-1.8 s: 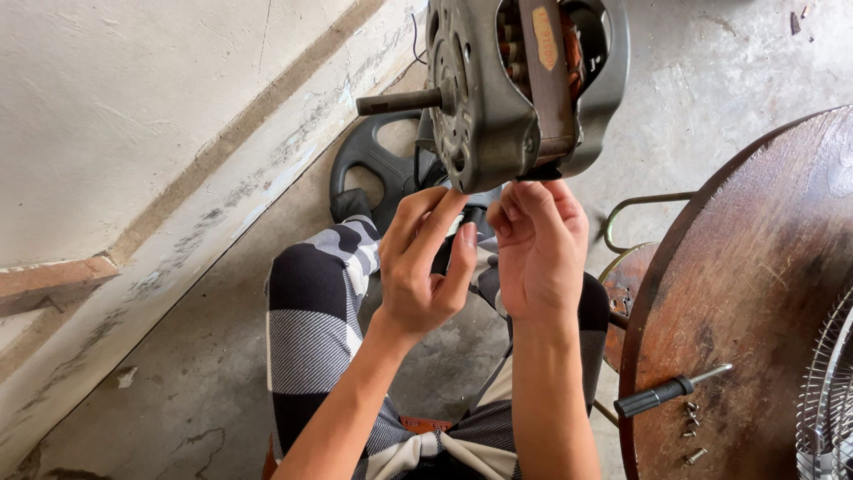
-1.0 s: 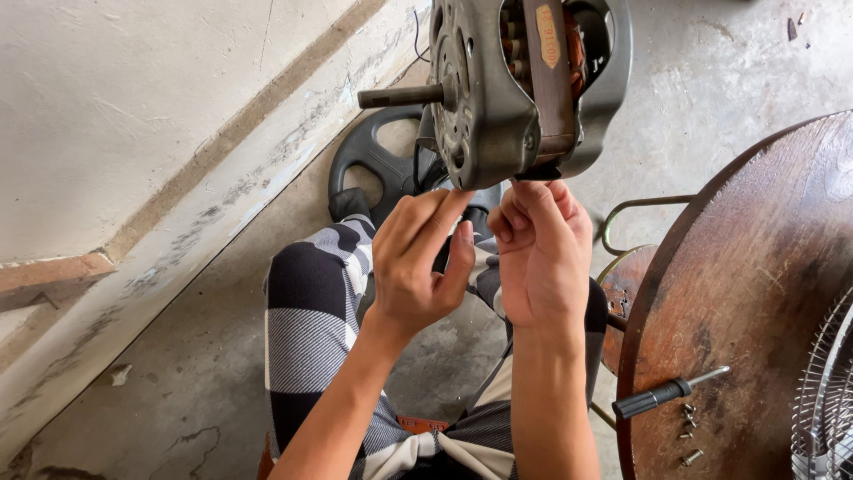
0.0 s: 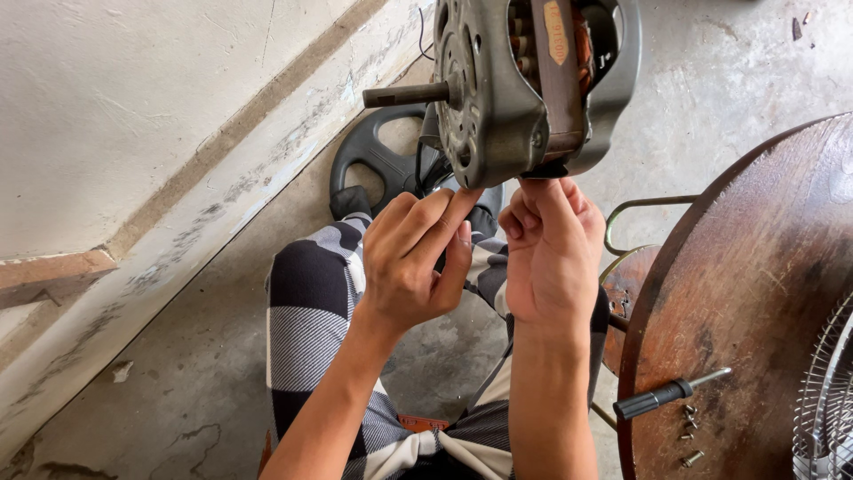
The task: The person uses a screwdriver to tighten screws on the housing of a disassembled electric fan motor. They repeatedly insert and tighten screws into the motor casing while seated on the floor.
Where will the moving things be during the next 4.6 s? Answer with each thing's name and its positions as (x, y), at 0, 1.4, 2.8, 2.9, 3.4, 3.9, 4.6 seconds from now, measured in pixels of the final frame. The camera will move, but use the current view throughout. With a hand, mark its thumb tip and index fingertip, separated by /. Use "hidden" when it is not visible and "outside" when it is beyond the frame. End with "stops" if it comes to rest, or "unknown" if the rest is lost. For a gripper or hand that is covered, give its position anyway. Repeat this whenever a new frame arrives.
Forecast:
black-handled screwdriver: (672, 391) (672, 391) (672, 391) (672, 391) (672, 391) (689, 386) (674, 381)
left hand: (458, 221)/(473, 181) (470, 231)/(471, 179) (485, 297)/(493, 265) (506, 317)/(515, 288) (654, 420)/(661, 398) (674, 410)/(673, 376) (655, 398)/(657, 371)
right hand: (541, 169)/(537, 190) (539, 174)/(532, 197) (555, 286)/(550, 265) (569, 317)/(562, 294) (684, 432)/(688, 414) (701, 429)/(708, 412) (700, 421)/(705, 408)

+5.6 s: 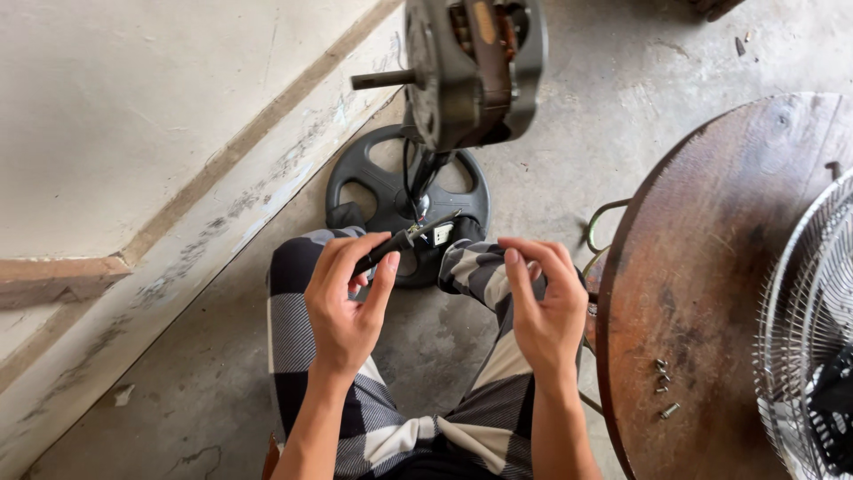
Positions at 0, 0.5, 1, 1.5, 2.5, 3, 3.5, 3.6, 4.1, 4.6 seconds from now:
black-handled screwdriver: (400, 241) (379, 189) (381, 171) (381, 166) (384, 158) (378, 154) (380, 158) stops
left hand: (394, 254)/(387, 239) (368, 200)/(360, 184) (372, 182)/(361, 164) (377, 185)/(363, 155) (366, 154)/(366, 183) (375, 167)/(363, 157) (380, 180)/(364, 157) (384, 181)/(367, 164) (381, 171)/(363, 164) (381, 173)/(368, 146)
right hand: (510, 253)/(504, 237) (495, 185)/(493, 169) (486, 155)/(480, 146) (490, 147)/(490, 140) (489, 146)/(491, 138) (490, 146)/(490, 136) (491, 146)/(491, 137) (489, 147)/(492, 138) (492, 148)/(494, 134) (494, 148)/(498, 135)

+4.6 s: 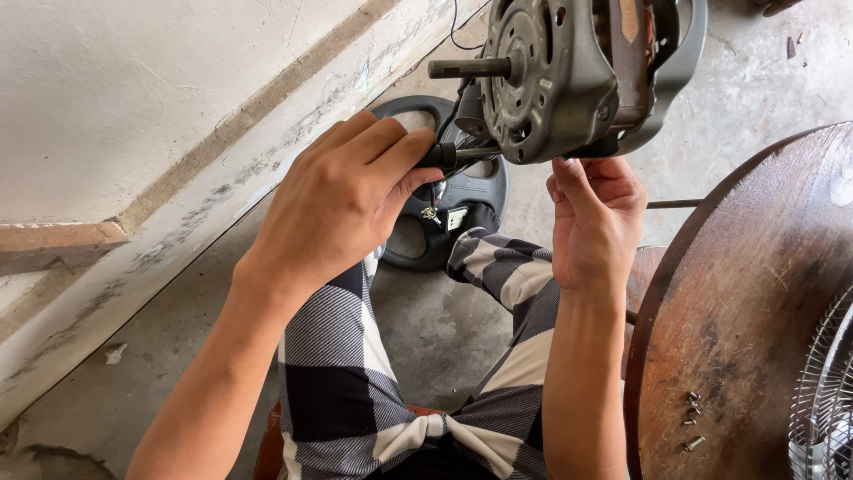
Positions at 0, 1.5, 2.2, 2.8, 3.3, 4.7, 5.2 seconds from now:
grey metal fan motor: (594, 61) (585, 57) (579, 59) stops
left hand: (437, 178)/(426, 144) (457, 157)/(435, 165) (453, 171)/(432, 150) (448, 156)/(446, 121) (445, 166)/(420, 149) (445, 161)/(437, 127) (445, 163)/(437, 119)

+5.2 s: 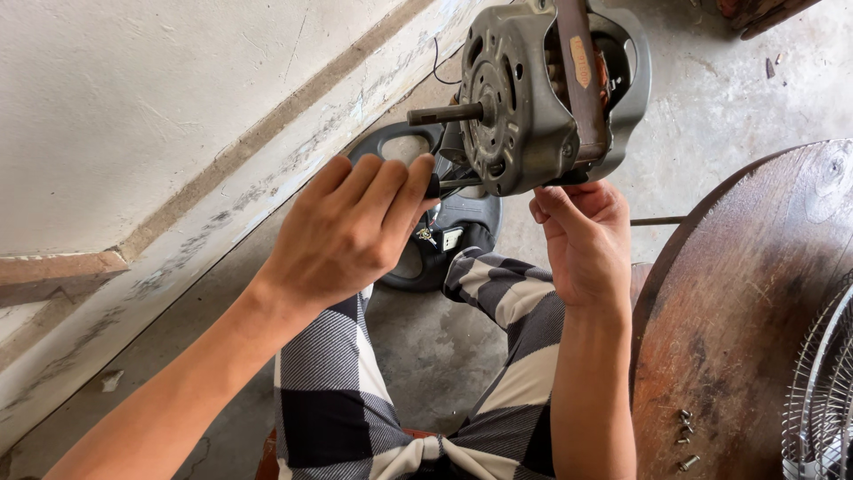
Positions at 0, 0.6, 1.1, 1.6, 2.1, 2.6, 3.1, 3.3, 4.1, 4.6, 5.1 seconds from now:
left hand: (433, 195)/(423, 155) (434, 200)/(415, 177) (437, 199)/(414, 178) (438, 195)/(427, 164) (415, 179)/(424, 156) (405, 177)/(431, 160) (403, 179)/(421, 159) (428, 202)/(418, 160) (455, 195)/(451, 196) (457, 205)/(453, 186) (451, 195)/(452, 169)

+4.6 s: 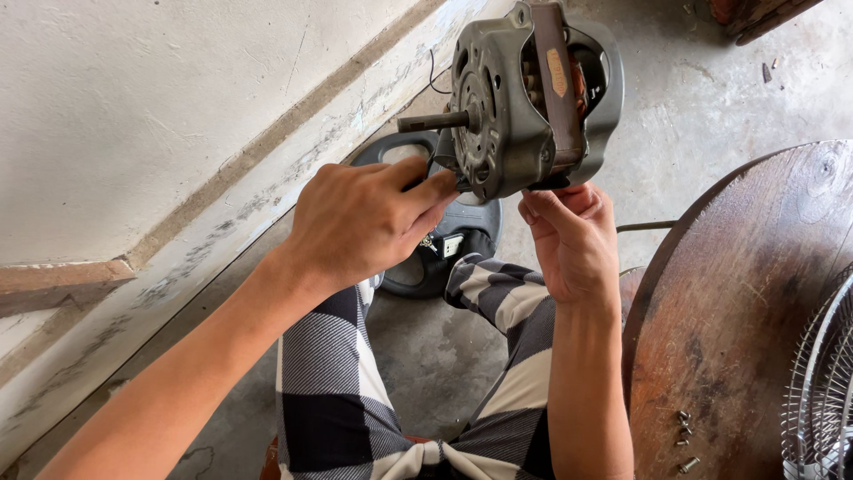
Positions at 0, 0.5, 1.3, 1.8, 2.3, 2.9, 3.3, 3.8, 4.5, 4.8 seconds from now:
black-handled screwdriver: (421, 184) (422, 193) (412, 194) (417, 208) (397, 133) (437, 218) (462, 269) (440, 241) (412, 190) (403, 204)
grey metal fan motor: (537, 101) (540, 100) (537, 95) (536, 103) (529, 112) (515, 121) (509, 128) (503, 116) (509, 118) (515, 117)
left hand: (449, 208)/(445, 189) (443, 197)/(443, 172) (438, 205)/(429, 180) (423, 210)/(406, 199) (410, 141)/(403, 132) (451, 221)/(446, 211) (484, 272)/(483, 244) (464, 244)/(469, 228) (441, 191)/(433, 162) (431, 202)/(428, 175)
right hand: (534, 190)/(540, 181) (534, 190)/(541, 184) (542, 186)/(543, 195) (546, 218)/(555, 197) (477, 229)/(567, 196) (520, 220)/(579, 169) (519, 247)/(585, 191) (524, 238)/(576, 179) (540, 226)/(595, 164) (541, 234)/(597, 173)

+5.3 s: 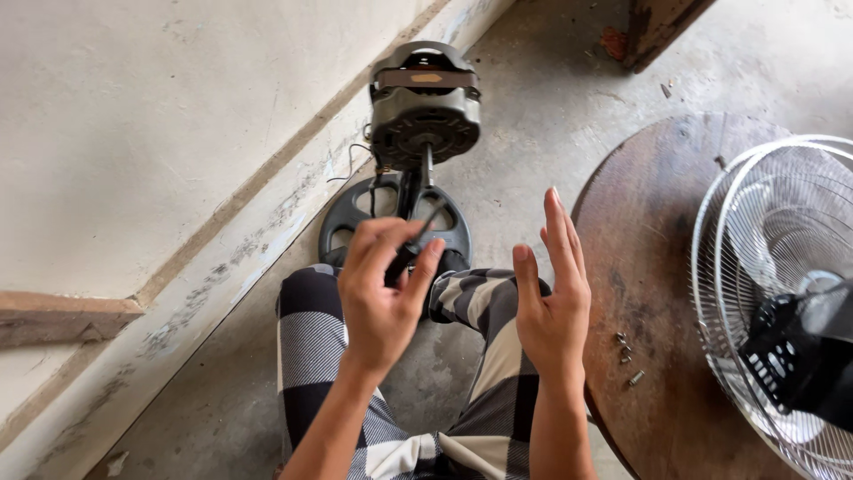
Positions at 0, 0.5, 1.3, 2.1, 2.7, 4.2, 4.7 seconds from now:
black-handled screwdriver: (411, 249) (552, 361) (586, 392) (614, 380) (598, 388) outside (436, 475)
long silver screw: (636, 377) (636, 377) (636, 377) (638, 367) (628, 380) (485, 461) (474, 450)
left hand: (436, 243)/(431, 229) (575, 364)/(567, 346) (606, 398)/(586, 394) (624, 381)/(615, 365) (617, 390)/(608, 378) outside/(464, 459) (468, 469)/(463, 444)
right hand: (521, 245)/(551, 194) (609, 372)/(637, 342) (633, 412)/(651, 390) (631, 381)/(637, 359) (625, 392)/(629, 382) (497, 460)/(489, 442) (494, 444)/(484, 431)

